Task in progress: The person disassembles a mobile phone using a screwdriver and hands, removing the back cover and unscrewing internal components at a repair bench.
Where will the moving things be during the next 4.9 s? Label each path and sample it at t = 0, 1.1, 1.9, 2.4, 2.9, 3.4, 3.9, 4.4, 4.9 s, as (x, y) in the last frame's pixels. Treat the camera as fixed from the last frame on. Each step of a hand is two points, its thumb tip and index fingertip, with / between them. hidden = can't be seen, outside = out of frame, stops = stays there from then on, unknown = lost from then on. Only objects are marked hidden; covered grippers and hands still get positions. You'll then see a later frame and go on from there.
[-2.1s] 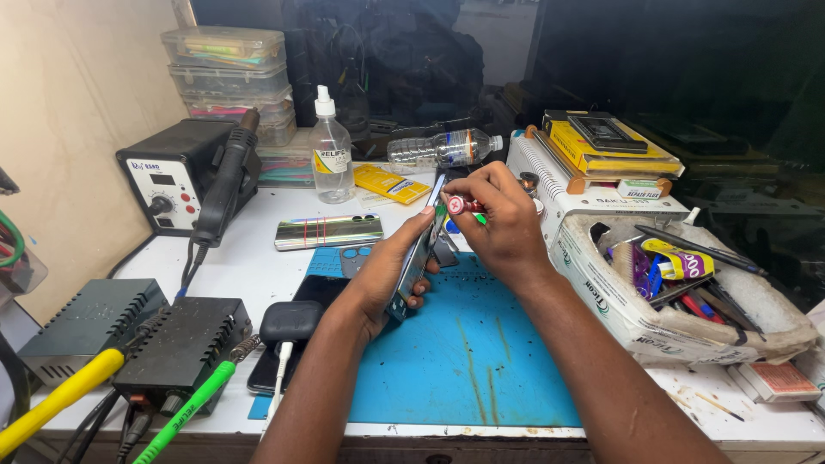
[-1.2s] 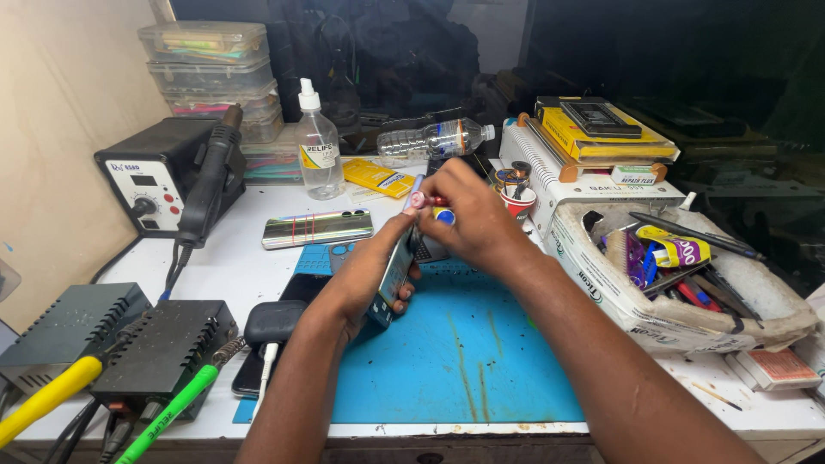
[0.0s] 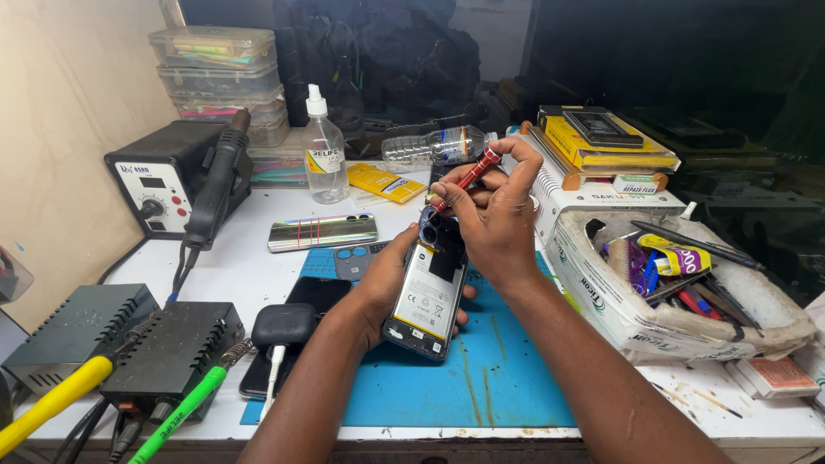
smartphone with back cover removed: (428, 286) (429, 287) (432, 287) (431, 289) (432, 288) (431, 290) (403, 249) (394, 255) (394, 261)
red precision screwdriver: (464, 182) (465, 185) (464, 186) (455, 182) (447, 179) (453, 183) (472, 173) (467, 195) (460, 202)
left hand: (413, 224)/(462, 258) (415, 225)/(463, 257) (418, 226)/(465, 259) (418, 230)/(461, 259) (418, 229)/(462, 263) (418, 227)/(462, 259) (381, 205)/(416, 229) (429, 263)/(355, 222) (430, 267)/(361, 230)
right hand: (448, 181)/(486, 153) (452, 182)/(490, 154) (451, 184)/(489, 157) (450, 184)/(474, 152) (453, 183)/(470, 147) (444, 185)/(474, 152) (477, 168)/(507, 135) (475, 185)/(474, 180) (472, 196)/(470, 194)

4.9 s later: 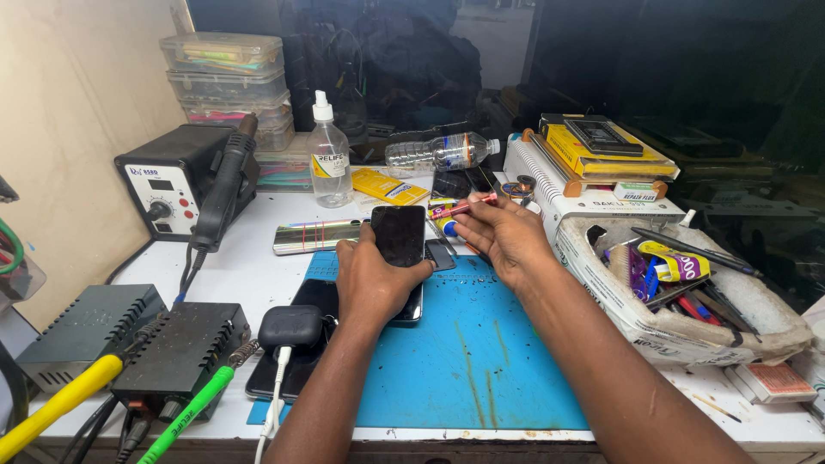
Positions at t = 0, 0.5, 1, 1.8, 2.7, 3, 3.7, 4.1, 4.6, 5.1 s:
smartphone with back cover removed: (397, 264) (392, 252) (387, 245) (402, 233) (460, 255) (464, 257) (464, 260) (462, 260) (465, 261) (459, 250)
red precision screwdriver: (464, 206) (499, 204) (502, 222) (510, 265) stops
left hand: (433, 271)/(364, 233) (428, 251)/(370, 237) (409, 228)/(394, 244) (437, 249)/(369, 187) (453, 286)/(458, 229) (453, 288)/(461, 233) (455, 288)/(463, 233) (454, 289)/(464, 234) (454, 293)/(463, 234) (454, 289)/(448, 230)
right hand: (475, 200)/(472, 198) (499, 182)/(493, 183) (464, 247)/(477, 228) (629, 280)/(642, 281) (496, 198)/(492, 195) (489, 210)/(486, 200) (493, 217)/(487, 211) (497, 224)/(488, 217) (623, 173)/(628, 161) (633, 280)/(637, 262)

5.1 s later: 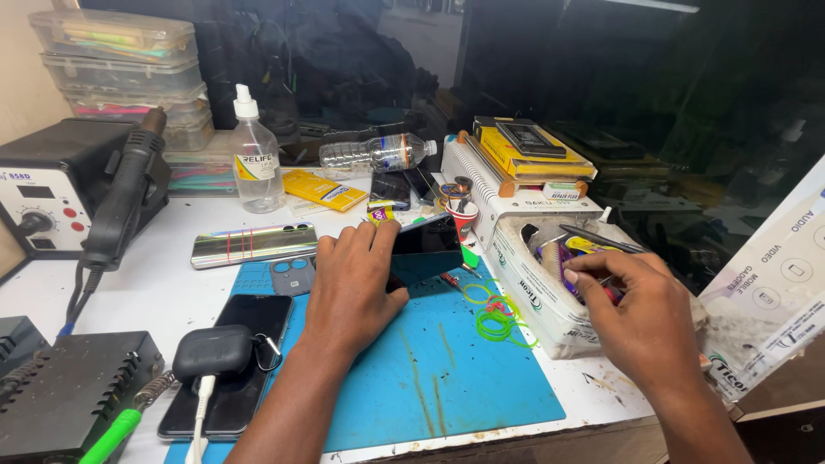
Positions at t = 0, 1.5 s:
smartphone with back cover removed: (406, 254) (371, 252)
left hand: (401, 295)/(394, 233) (377, 199)/(380, 213)
right hand: (574, 278)/(576, 261) (416, 205)/(405, 204)

